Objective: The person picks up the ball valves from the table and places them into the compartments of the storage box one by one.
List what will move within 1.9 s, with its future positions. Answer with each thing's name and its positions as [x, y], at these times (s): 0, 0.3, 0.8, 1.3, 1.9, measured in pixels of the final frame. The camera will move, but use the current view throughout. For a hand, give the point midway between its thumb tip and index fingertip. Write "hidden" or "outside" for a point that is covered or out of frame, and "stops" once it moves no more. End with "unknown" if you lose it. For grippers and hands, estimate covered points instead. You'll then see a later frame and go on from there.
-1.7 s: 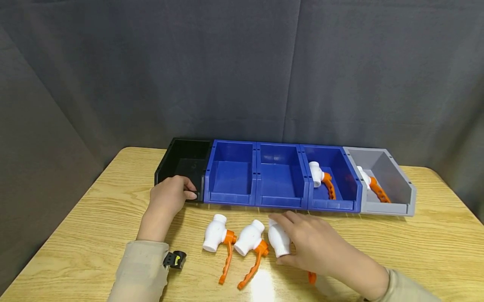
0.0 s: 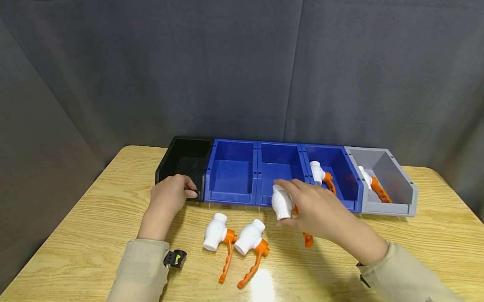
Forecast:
white ball valve with orange handle: [285, 203] [284, 196] [281, 188] [279, 178] [278, 173]
right hand: [275, 200] [274, 194] [272, 187] [272, 177] [272, 171]

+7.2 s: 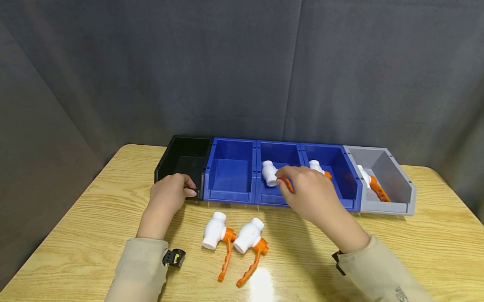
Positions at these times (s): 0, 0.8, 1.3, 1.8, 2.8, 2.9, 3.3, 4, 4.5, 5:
right hand: [277, 178] [303, 176] [321, 173] [343, 168] [370, 181] [370, 181] [368, 191] [363, 203] stops

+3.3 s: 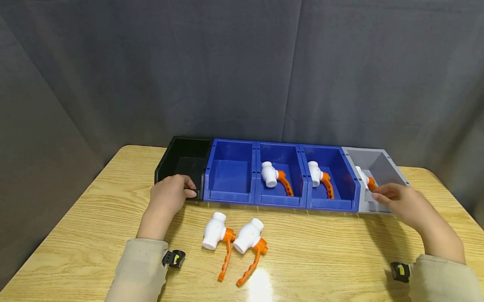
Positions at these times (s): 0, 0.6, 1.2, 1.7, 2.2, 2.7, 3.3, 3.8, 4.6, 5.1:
left hand: [198, 189] [199, 189] [199, 188] [195, 181] [205, 188] [223, 212] [239, 231] [254, 237] [260, 237] [259, 237]
right hand: [366, 191] [361, 204] stops

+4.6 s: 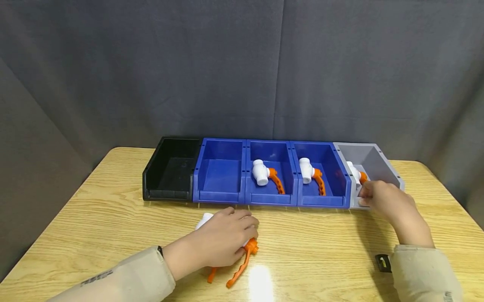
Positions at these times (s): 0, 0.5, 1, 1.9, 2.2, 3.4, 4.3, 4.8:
white ball valve with orange handle: [242, 238] [242, 238] [242, 236] [239, 232] [235, 224] [216, 184] [218, 165] [218, 163]
left hand: [251, 237] [250, 236] [249, 236] [248, 232] [246, 222] [230, 184] [229, 167] [228, 165]

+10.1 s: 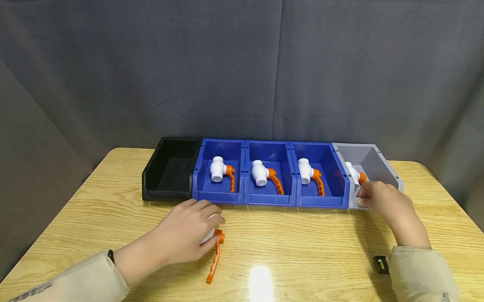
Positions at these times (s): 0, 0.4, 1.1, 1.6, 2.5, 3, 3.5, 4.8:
white ball valve with orange handle: [206, 234] [206, 234] [206, 234] [207, 234] [206, 234] [201, 234] [187, 230] [172, 211]
left hand: [223, 224] [221, 232] [220, 236] [219, 234] [218, 236] [212, 234] [199, 231] [185, 211]

